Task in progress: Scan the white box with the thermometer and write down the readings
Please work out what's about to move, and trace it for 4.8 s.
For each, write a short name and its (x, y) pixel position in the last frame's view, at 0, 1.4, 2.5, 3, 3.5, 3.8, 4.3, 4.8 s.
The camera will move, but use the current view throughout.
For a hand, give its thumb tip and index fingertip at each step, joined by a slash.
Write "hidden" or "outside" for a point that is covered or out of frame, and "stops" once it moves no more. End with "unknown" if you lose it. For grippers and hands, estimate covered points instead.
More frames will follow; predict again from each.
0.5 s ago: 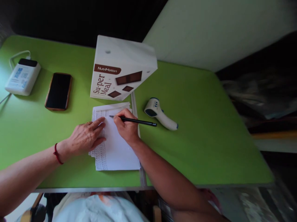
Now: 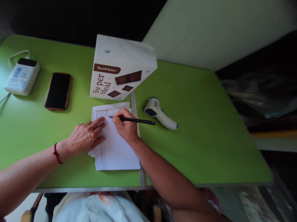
white Super Meal box: (121, 68) (121, 68) hidden (114, 72) (121, 77) (124, 78) stops
white and blue infrared thermometer: (159, 113) (159, 113) (153, 107) (155, 104) (130, 115) (129, 117) stops
black pen: (133, 120) (132, 120) (136, 143) stops
right hand: (115, 115)/(117, 120) (115, 115)/(115, 120) (149, 115)/(152, 103) (145, 113)/(143, 111) (123, 119)/(121, 124) (123, 119)/(119, 122) (121, 119)/(116, 121) (121, 123)/(117, 119)

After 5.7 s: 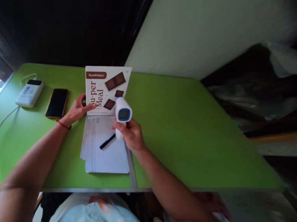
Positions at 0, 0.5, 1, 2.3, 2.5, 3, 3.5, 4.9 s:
white Super Meal box: (107, 90) (101, 87) (103, 86) stops
white and blue infrared thermometer: (122, 117) (144, 116) (149, 122) stops
black pen: (111, 139) (111, 139) (111, 139) (118, 128) (118, 128) (117, 129) (118, 128) (122, 129)
left hand: (97, 105)/(93, 97) (92, 104)/(89, 93) (87, 110)/(81, 102) (93, 132)/(93, 120) stops
right hand: (114, 122)/(115, 122) (142, 123)/(145, 121) (120, 130)/(113, 130) (104, 124)/(106, 128) stops

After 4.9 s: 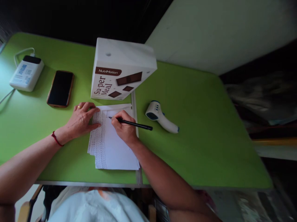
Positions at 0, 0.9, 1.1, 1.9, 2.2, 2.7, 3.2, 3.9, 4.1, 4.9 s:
white Super Meal box: (122, 69) (122, 69) (122, 69) (122, 69) (122, 69) (122, 69) (119, 72) (119, 73) (118, 74) (117, 76)
white and blue infrared thermometer: (160, 117) (160, 117) (160, 117) (160, 117) (160, 117) (160, 117) (154, 111) (128, 114) (124, 113) (120, 114)
black pen: (131, 123) (133, 123) (134, 123) (133, 123) (143, 129) (125, 133) (115, 141) stops
left hand: (99, 125)/(99, 111) (99, 124)/(99, 111) (99, 124)/(99, 111) (99, 125)/(98, 111) (98, 124)/(98, 110) (96, 120)/(94, 105) (98, 96)/(94, 75) (99, 91)/(99, 85) (99, 91)/(99, 86) (101, 96)/(97, 89)
right hand: (113, 117)/(114, 122) (115, 118)/(116, 122) (116, 117)/(117, 122) (115, 117)/(116, 121) (122, 115)/(121, 117) (132, 120)/(125, 119) (152, 122)/(156, 118) (121, 114)/(115, 113) (117, 114)/(114, 119) (115, 114)/(111, 120)

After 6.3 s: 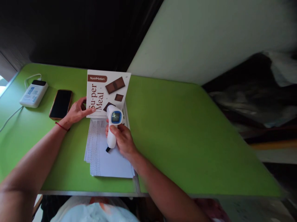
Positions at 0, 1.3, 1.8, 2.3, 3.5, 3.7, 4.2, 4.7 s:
white and blue infrared thermometer: (113, 124) (146, 117) (143, 120) (151, 126) stops
black pen: (108, 149) (108, 149) (108, 149) (116, 139) (118, 133) stops
left hand: (96, 110)/(92, 102) (95, 108)/(91, 97) (94, 108)/(92, 98) (96, 133)/(92, 123) (97, 137)/(96, 123) stops
right hand: (109, 126)/(107, 129) (144, 124)/(147, 119) (135, 124)/(133, 118) (123, 130)/(117, 132) (107, 130)/(108, 132) stops

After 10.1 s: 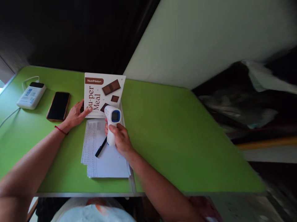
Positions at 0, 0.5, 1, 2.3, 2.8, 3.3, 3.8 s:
white and blue infrared thermometer: (112, 123) (111, 123) (111, 123) (120, 121) (134, 121) (135, 121) (140, 127)
left hand: (92, 108)/(90, 106) (92, 108)/(90, 107) (93, 108)/(90, 107) (93, 109)/(91, 102) (91, 109)/(84, 95) (91, 110)/(86, 99) (85, 120)/(81, 113)
right hand: (107, 125)/(105, 125) (106, 125)/(106, 128) (107, 124)/(106, 128) (114, 125)/(113, 127) (131, 128)/(134, 123) (131, 126)/(134, 117) (112, 132)/(106, 134)

